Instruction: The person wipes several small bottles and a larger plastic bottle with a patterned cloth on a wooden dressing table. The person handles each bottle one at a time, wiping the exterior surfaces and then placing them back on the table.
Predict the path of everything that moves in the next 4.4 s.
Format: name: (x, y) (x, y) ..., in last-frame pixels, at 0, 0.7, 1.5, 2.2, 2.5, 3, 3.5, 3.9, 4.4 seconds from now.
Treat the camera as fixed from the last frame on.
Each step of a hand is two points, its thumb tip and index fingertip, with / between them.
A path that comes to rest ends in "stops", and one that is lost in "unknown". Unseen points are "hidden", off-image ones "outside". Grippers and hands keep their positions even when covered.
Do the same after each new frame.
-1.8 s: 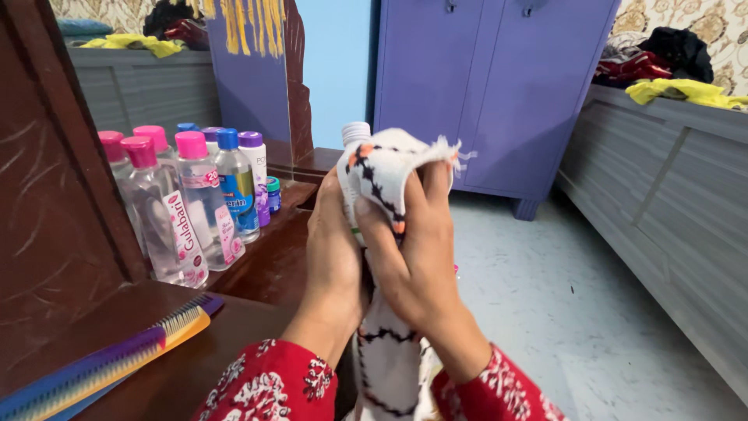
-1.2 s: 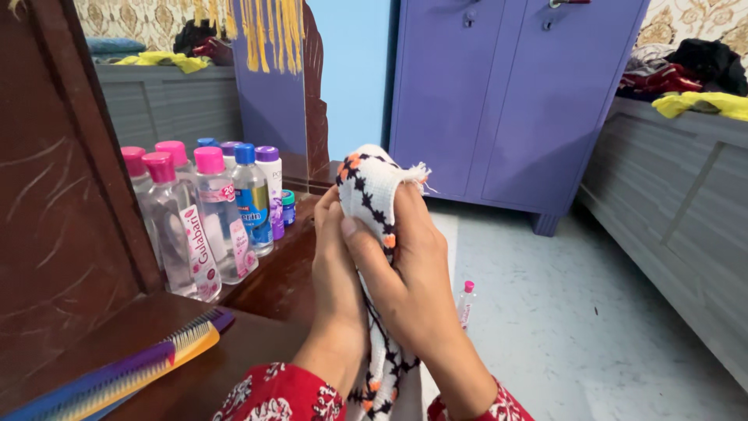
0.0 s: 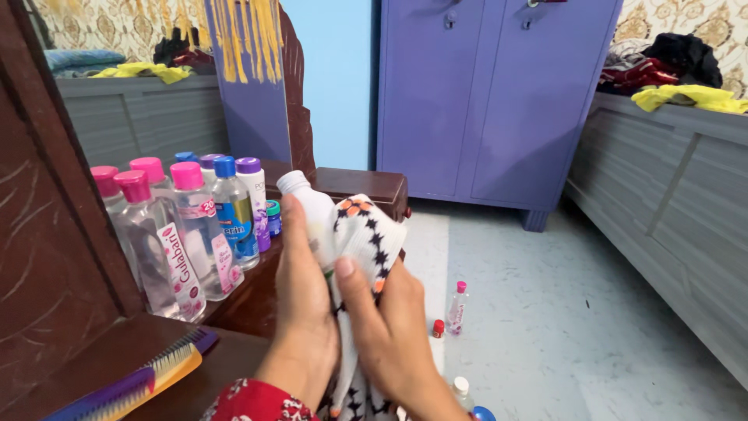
small white bottle: (310, 218) (314, 236) (332, 260) (334, 228) (325, 234) (336, 233) (342, 240) (338, 223) (354, 222)
white patterned cloth: (366, 251) (370, 275) (367, 247) (366, 247) (374, 260) (377, 261) (376, 353) (383, 322) (384, 349)
left hand: (286, 202)/(330, 201) (273, 215)/(320, 200) (305, 216)/(333, 214) (314, 213)/(346, 208) (315, 209)/(331, 206) (336, 221)/(354, 222) (315, 217)/(334, 213) (349, 217)/(354, 210) (363, 221)/(371, 213)
right hand: (348, 260)/(346, 255) (365, 283)/(364, 253) (346, 260)/(350, 226) (364, 227)/(350, 235) (356, 254)/(343, 248) (356, 271)/(371, 229) (400, 256)/(363, 263) (368, 275)/(383, 251) (391, 259)/(394, 231)

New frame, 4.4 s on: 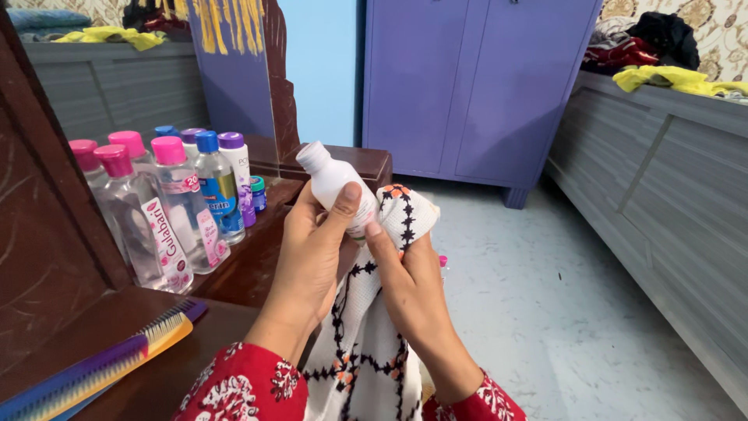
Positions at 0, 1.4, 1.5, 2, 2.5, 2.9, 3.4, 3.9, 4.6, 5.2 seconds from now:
small white bottle: (339, 189) (289, 201) (288, 196) (312, 204) (320, 199) (309, 190) (290, 184) (280, 182) (268, 183) (268, 183)
white patterned cloth: (368, 310) (355, 305) (366, 316) (360, 333) (352, 305) (321, 269) (346, 257) (359, 258) (356, 259) (348, 268)
left hand: (348, 188)/(356, 181) (239, 187)/(283, 174) (240, 186)/(272, 170) (332, 207)/(302, 186) (291, 207)/(268, 196) (306, 269)/(297, 265) (314, 284)/(290, 266) (315, 285)/(290, 274) (309, 282)/(288, 272) (297, 271)/(280, 263)
right hand: (375, 225)/(378, 199) (348, 248)/(343, 245) (375, 233)/(351, 257) (315, 251)/(328, 207) (313, 233)/(326, 204) (304, 213)/(320, 193) (285, 202)/(302, 187) (278, 203)/(292, 184) (287, 210)/(287, 200) (311, 214)/(311, 217)

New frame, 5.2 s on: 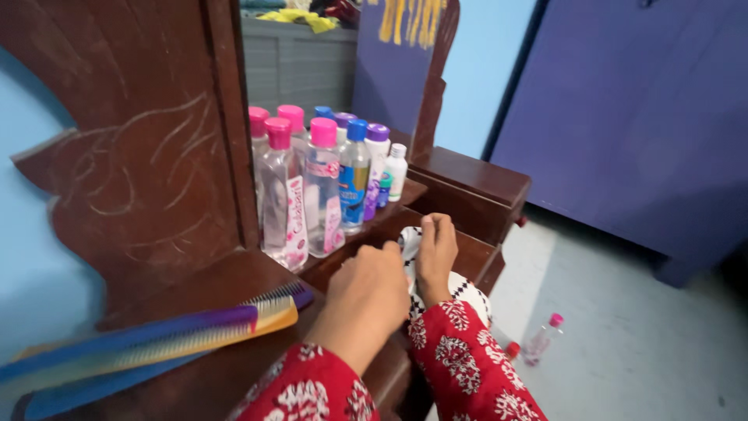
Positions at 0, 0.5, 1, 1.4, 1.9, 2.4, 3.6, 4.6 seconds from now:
white patterned cloth: (450, 287) (432, 371) outside outside outside outside (578, 373) outside
clear plastic bottle of yellow oil: hidden hidden hidden outside outside outside (526, 307) (498, 326)
left hand: (405, 279)/(389, 264) (411, 277)/(393, 262) (448, 288)/(434, 276) (509, 412)/(502, 391) outside/(512, 408) outside/(514, 412) (534, 242)/(523, 250) (468, 222)/(469, 235)
right hand: (427, 219)/(426, 220) (399, 324)/(410, 282) (551, 362)/(561, 338) outside outside outside (538, 367)/(593, 263) (577, 396)/(516, 350)

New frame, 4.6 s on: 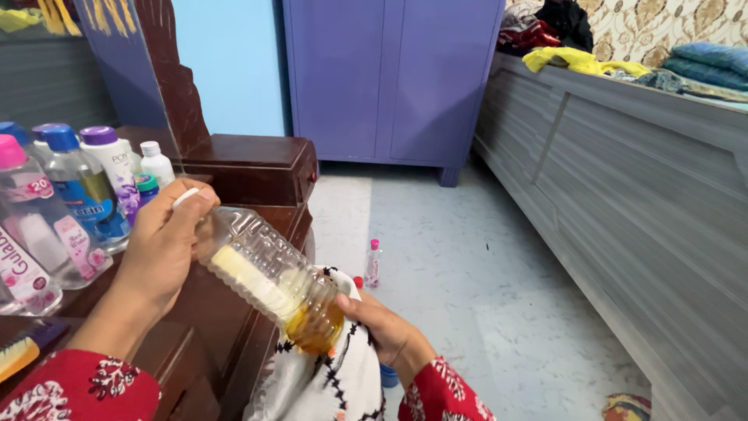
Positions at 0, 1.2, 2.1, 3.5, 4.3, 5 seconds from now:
white patterned cloth: (327, 368) (396, 294) (349, 291) (341, 306) (342, 310) (335, 305)
clear plastic bottle of yellow oil: (263, 271) (312, 280) (299, 277) (298, 246) (296, 237) (281, 219)
left hand: (204, 195)/(213, 206) (321, 306)/(306, 230) (323, 293)/(300, 230) (291, 230)/(266, 182) (293, 235)/(279, 177) (282, 224)/(259, 162)
right hand: (340, 294)/(315, 285) (384, 204)/(393, 175) (299, 218)/(310, 187) (341, 203)/(324, 185) (345, 193)/(313, 192) (326, 192)/(311, 180)

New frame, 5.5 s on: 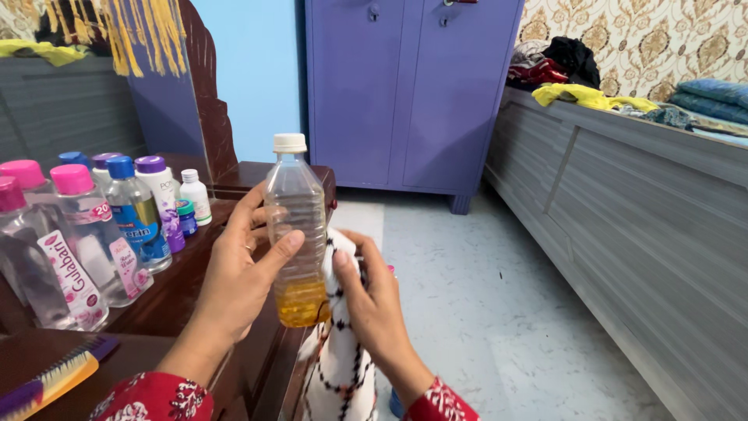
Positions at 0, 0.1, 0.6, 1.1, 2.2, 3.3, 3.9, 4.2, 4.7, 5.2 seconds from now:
white patterned cloth: (341, 339) (333, 345) (364, 286) (340, 328) (347, 332) (367, 313) (323, 325) (330, 296) (325, 314) (336, 320)
clear plastic bottle of yellow oil: (297, 234) (294, 234) (325, 248) (306, 237) (306, 253) (328, 264) (286, 240) (289, 241) (286, 241) (296, 249)
left hand: (300, 236)/(277, 181) (298, 236)/(273, 182) (338, 262)/(301, 199) (316, 251)/(285, 197) (269, 228)/(282, 221) (317, 245)/(329, 223) (259, 211)/(296, 208) (291, 227)/(296, 210) (302, 231)/(294, 208) (310, 241)/(304, 220)
right hand: (338, 252)/(330, 236) (336, 262)/(329, 243) (344, 199)/(367, 179) (330, 238)/(342, 224) (354, 237)/(344, 230) (377, 201)/(372, 191) (323, 288)/(329, 274) (320, 286)/(328, 269) (322, 295)/(328, 280) (329, 308)/(337, 284)

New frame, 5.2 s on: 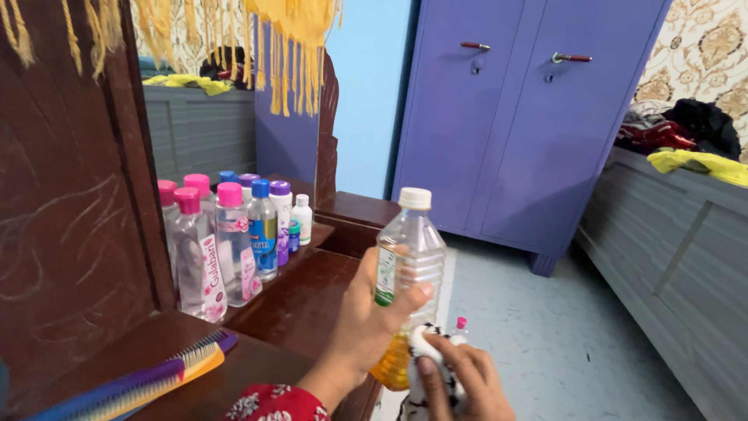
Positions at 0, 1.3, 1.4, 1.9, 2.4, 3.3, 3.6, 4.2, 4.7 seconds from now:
white patterned cloth: (425, 368) (413, 323) (411, 347) (443, 302) (390, 321) (398, 323) (377, 351) (418, 344) (419, 348)
clear plastic bottle of yellow oil: (406, 290) (373, 294) (370, 291) (402, 307) (345, 272) (324, 284) (325, 280) (330, 264) (371, 283)
left hand: (424, 286)/(414, 263) (375, 250)/(387, 252) (366, 248)/(378, 253) (405, 273)/(420, 251) (326, 233)/(356, 235) (287, 250)/(321, 252) (285, 245)/(320, 247) (286, 228)/(325, 229) (342, 241)/(356, 248)
right hand: (420, 354)/(431, 331) (406, 341)/(418, 298) (401, 355)/(411, 317) (459, 251)/(442, 228) (385, 341)/(395, 295) (388, 360)/(394, 320) (370, 376)/(369, 340) (411, 365)/(418, 328) (409, 365)/(420, 330)

